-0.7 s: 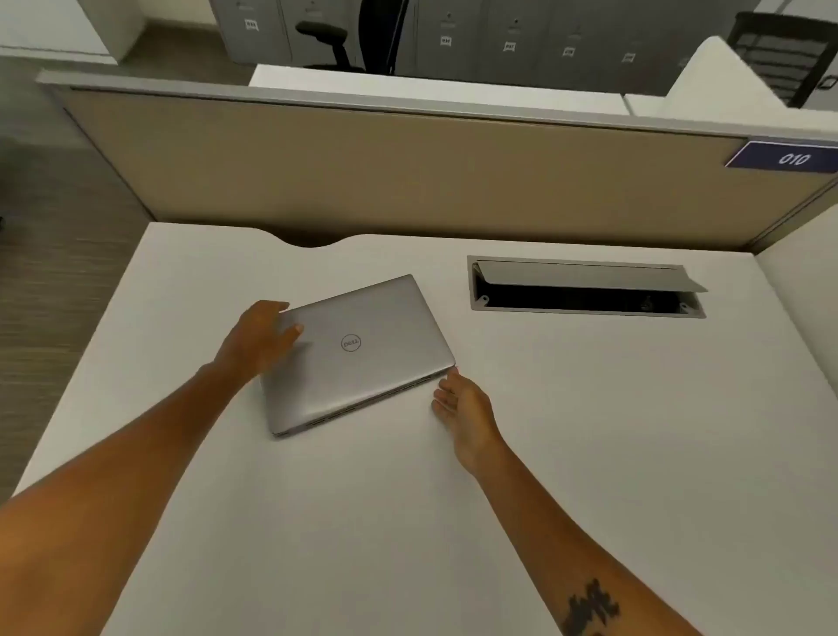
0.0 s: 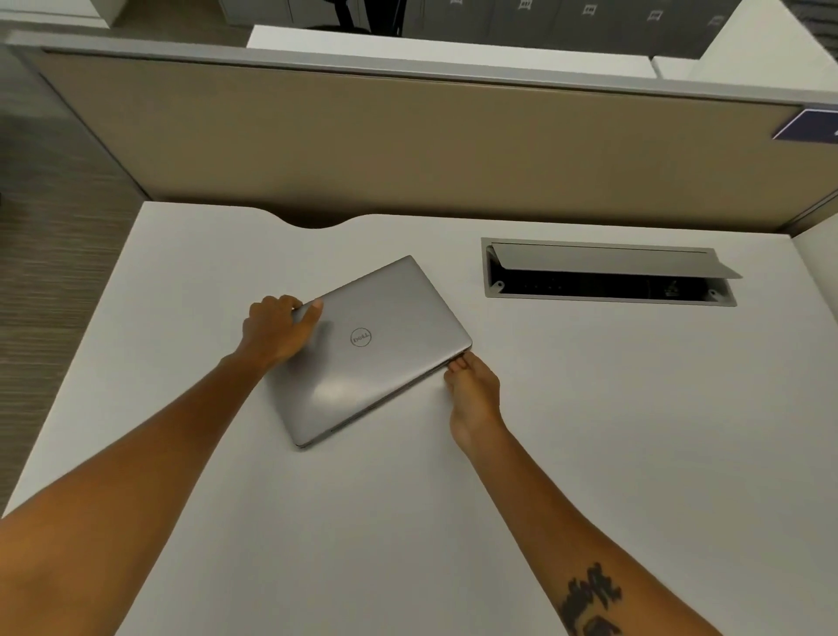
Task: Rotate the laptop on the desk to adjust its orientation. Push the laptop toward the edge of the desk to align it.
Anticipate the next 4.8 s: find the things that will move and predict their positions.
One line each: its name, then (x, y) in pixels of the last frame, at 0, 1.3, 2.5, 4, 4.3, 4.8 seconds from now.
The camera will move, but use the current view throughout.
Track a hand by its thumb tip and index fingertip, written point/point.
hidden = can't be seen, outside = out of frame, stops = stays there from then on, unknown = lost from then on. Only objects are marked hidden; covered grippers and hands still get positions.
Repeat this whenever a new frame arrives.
silver Dell laptop: (361, 340) (381, 377) (405, 398) (424, 406) (441, 411) (450, 417)
left hand: (319, 299)/(298, 314) (351, 330)/(335, 367) (335, 386)/(369, 408) (335, 355)/(336, 381) (342, 395)/(350, 426) (364, 415)/(367, 431)
right hand: (448, 384)/(446, 347) (433, 438)/(441, 397) (457, 371)/(463, 379) (528, 422)/(554, 420) (538, 388)/(549, 387) (537, 393)/(553, 399)

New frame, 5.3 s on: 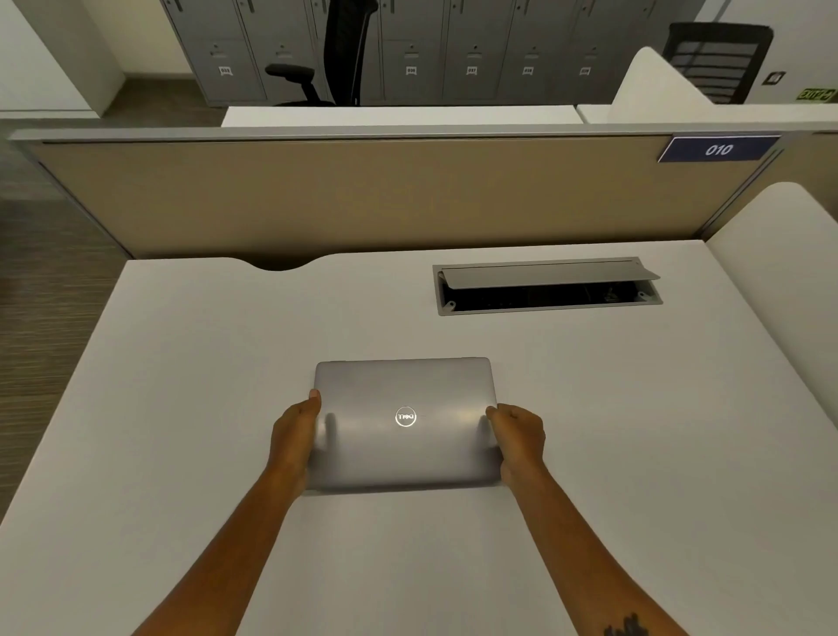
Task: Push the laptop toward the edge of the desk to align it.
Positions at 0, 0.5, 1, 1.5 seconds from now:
silver Dell laptop: (406, 418) (427, 394) (434, 374) (436, 370)
left hand: (317, 392)/(327, 406) (330, 365)/(355, 384) (337, 347)/(365, 367) (334, 342)/(364, 359)
right hand: (491, 421)/(501, 425) (511, 389)/(508, 396) (516, 367)/(518, 369) (517, 366)/(520, 368)

